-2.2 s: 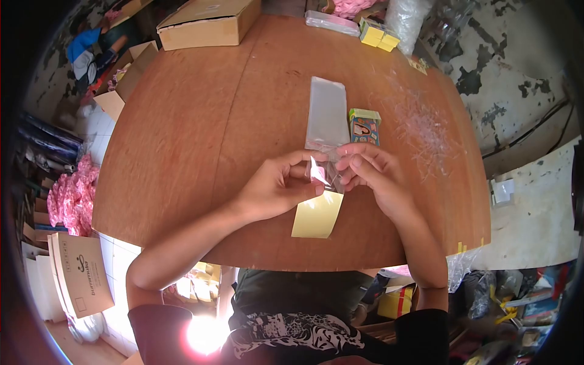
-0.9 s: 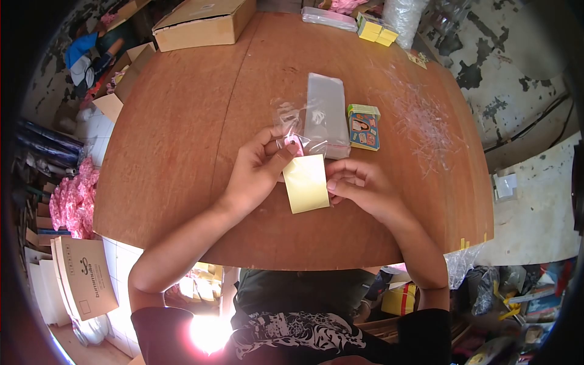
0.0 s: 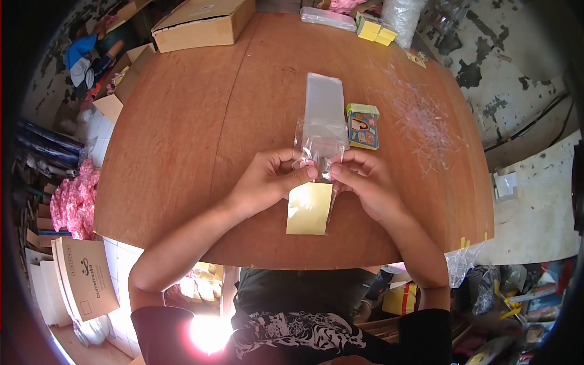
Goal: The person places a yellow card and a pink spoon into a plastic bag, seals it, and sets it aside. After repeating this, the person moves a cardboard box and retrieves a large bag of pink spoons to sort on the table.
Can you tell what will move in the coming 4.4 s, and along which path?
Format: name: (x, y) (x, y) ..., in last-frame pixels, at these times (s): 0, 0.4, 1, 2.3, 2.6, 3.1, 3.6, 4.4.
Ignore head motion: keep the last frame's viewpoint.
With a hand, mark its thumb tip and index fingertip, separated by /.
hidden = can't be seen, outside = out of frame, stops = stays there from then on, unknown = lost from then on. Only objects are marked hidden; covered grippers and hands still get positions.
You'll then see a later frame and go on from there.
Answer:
clear packet with yellow card and pink spoon: (312, 195) (314, 192) (313, 194) (296, 296) hidden hidden hidden hidden
left hand: (314, 167)/(318, 164) (306, 156)/(315, 154) (296, 157)/(311, 157) (293, 295)/(309, 273) (204, 280)/(205, 261) (241, 300)/(236, 278) (259, 322)/(261, 300) (172, 154)/(178, 139)
right hand: (335, 164)/(329, 161) (340, 158)/(338, 155) (345, 167)/(335, 165) (370, 213)/(358, 189) (359, 197)/(349, 182) (334, 281)/(328, 256) (332, 279)/(325, 256) (330, 273)/(323, 251)

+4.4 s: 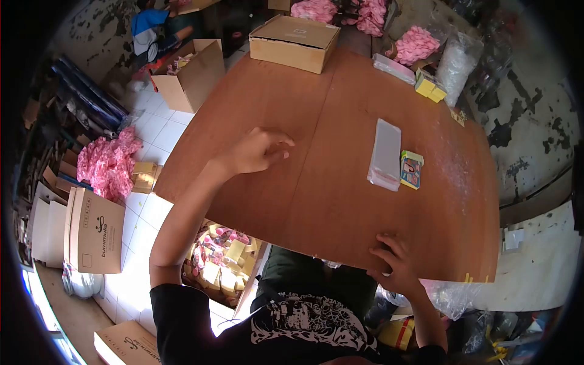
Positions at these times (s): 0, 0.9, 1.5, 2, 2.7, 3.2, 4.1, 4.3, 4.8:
rounded bag of pink spoons: (313, 10) (313, 10) (311, 12) (353, 2) (367, 28) (359, 43) (359, 48) stops
left hand: (285, 153)/(291, 144) (301, 86)/(298, 76) (298, 88)/(296, 83) (298, 87)/(296, 83) (298, 86)/(297, 82) (298, 87)/(297, 82) stops
right hand: (372, 270)/(374, 250) (311, 12)/(316, 3) (316, 3)/outside outside (379, 8)/(383, 4) (363, 31)/(367, 25) (314, 24)/(315, 16) (311, 21)/(312, 11) outside

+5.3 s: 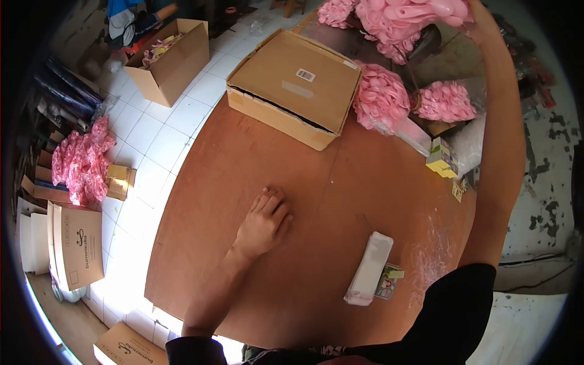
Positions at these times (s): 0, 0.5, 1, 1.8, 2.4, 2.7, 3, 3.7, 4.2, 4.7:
large clear bag of pink spoons: (409, 16) (410, 258) (371, 266) (358, 300) (356, 283) (357, 279) (352, 277) (355, 286) (379, 262) (419, 218)
left hand: (289, 215)/(288, 204) (296, 243)/(310, 221) (330, 282)/(323, 260) (356, 283)/(362, 271) (359, 260)/(366, 258) (357, 248)/(371, 242) (335, 219)/(338, 207) (317, 199)/(312, 192) (400, 174)/(392, 163) (412, 147)/(409, 148)
right hand: outside (476, 235)/(477, 217) (429, 223)/(411, 211) (374, 283)/(383, 271) (372, 265)/(372, 264) (366, 265)/(373, 258) (371, 289)/(373, 285) (394, 299)/(393, 298) (423, 256)/(420, 257) (431, 231)/(430, 230)

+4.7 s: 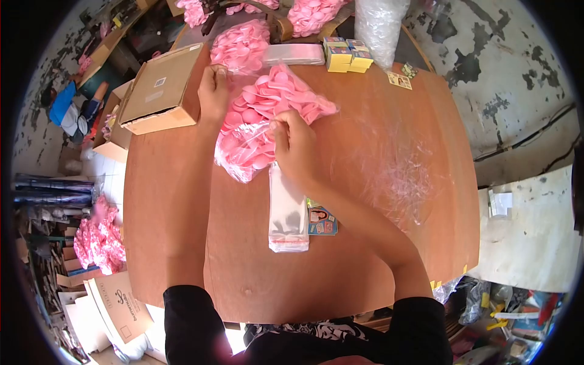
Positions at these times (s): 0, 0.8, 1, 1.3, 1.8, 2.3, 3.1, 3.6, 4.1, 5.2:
large clear bag of pink spoons: (266, 119) (226, 178) (218, 182) (206, 185) (216, 191) (203, 187) (206, 173) (221, 151) (212, 160) (204, 167)
handful of pink spoons: hidden hidden hidden hidden hidden hidden hidden hidden (209, 110) (197, 200)
left hand: (221, 67)/(225, 69) (209, 156)/(210, 140) (213, 166)/(214, 154) (210, 168)/(208, 159) (212, 179)/(213, 173) (211, 182)/(213, 176) (208, 184)/(212, 179) (203, 177)/(203, 167) (204, 173)/(207, 169) (158, 156)/(164, 148)
right hand: (277, 121)/(277, 122) (244, 135)/(241, 130) (235, 141)/(238, 136) outside outside outside (219, 155)/(206, 125) (237, 119)/(236, 98) (225, 108)/(227, 95) (193, 176)/(194, 168)

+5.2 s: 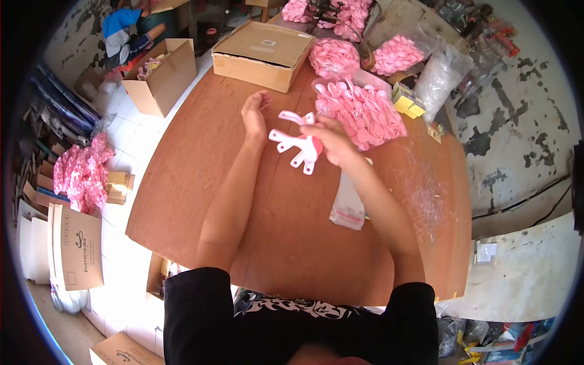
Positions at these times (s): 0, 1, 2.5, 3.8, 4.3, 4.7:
handful of pink spoons: (300, 143) (286, 154) stops
handful of pink spoons: hidden hidden (354, 98) (267, 126) stops
right hand: (308, 122)/(307, 118) (333, 96)/(337, 90) (363, 110)/(361, 99) (306, 132)/(305, 117) (350, 108)/(363, 91) (351, 104)/(357, 87)

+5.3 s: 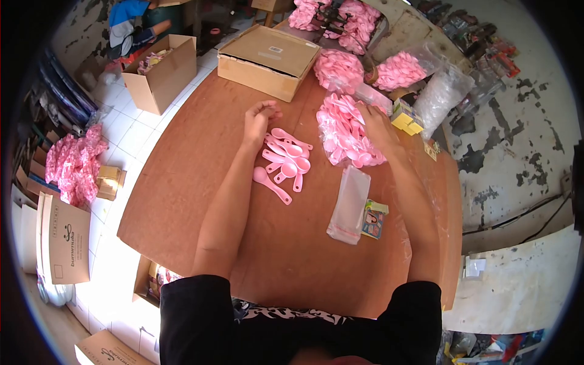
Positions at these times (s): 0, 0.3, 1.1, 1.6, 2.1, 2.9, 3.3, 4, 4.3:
handful of pink spoons: (357, 113) (363, 111) (309, 130) (290, 139) (290, 154) (290, 154) (290, 154) hidden hidden
handful of pink spoons: hidden hidden hidden hidden (367, 130) (382, 109) (283, 128) (279, 155) (279, 155)
right hand: (370, 119)/(360, 104) (369, 115)/(367, 98) (309, 122)/(306, 123) (295, 134)/(297, 131) (366, 137)/(362, 121) (374, 107)/(382, 96) (292, 133)/(289, 117) (334, 136)/(324, 117) (359, 113)/(365, 103)

